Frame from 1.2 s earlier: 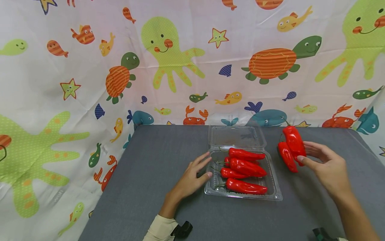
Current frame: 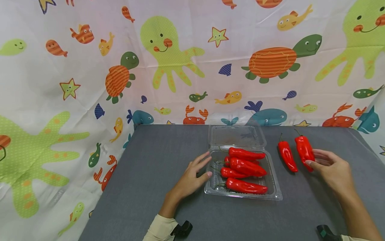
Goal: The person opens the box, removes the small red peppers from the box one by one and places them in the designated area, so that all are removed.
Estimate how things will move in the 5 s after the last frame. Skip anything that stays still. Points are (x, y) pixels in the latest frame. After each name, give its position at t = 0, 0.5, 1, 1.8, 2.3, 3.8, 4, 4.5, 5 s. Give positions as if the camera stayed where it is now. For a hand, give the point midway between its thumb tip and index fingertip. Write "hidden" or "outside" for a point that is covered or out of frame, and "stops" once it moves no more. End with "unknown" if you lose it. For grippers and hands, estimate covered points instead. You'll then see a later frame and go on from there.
small red pepper: (305, 151) (306, 155) (306, 158) stops
right hand: (309, 154) (310, 157) (310, 159) (312, 160) (313, 160) (301, 146) (295, 148) (279, 154) (268, 158)

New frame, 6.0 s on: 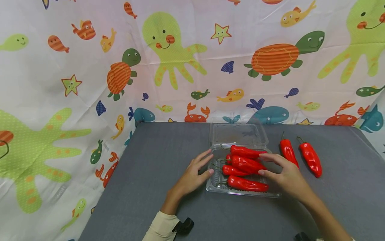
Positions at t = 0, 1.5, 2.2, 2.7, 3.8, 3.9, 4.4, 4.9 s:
small red pepper: (248, 165) (248, 165) (250, 166) (259, 160) (287, 143) (292, 143) (309, 141) (319, 143)
right hand: (259, 163) (255, 166) (257, 167) (266, 162) (295, 149) (299, 148) (314, 145) (324, 147)

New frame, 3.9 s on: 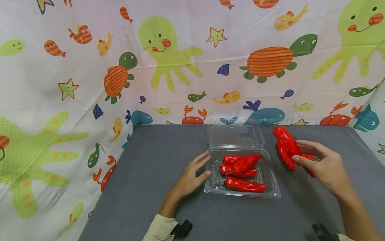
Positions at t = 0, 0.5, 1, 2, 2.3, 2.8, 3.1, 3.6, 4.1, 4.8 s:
small red pepper: (288, 143) (304, 141) (314, 143) (324, 151) (326, 153) (326, 157) stops
right hand: (295, 148) (309, 145) (319, 147) (332, 156) (334, 158) (333, 161) (334, 162) (334, 162) (338, 159) (334, 149)

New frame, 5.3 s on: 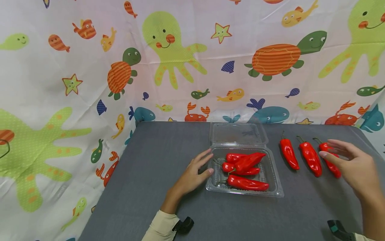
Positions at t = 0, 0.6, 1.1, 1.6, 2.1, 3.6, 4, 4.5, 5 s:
right hand: (323, 145) (302, 145) (284, 148) (268, 152) (260, 157) (249, 162) (248, 163) (247, 160) (251, 159)

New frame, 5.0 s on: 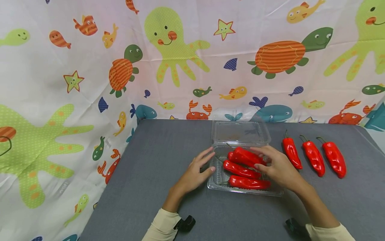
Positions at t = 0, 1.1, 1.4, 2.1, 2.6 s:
small red pepper: (248, 158) (269, 148) (278, 145) (304, 137) (326, 136)
right hand: (253, 158) (274, 150) (282, 146) (308, 139) (330, 138)

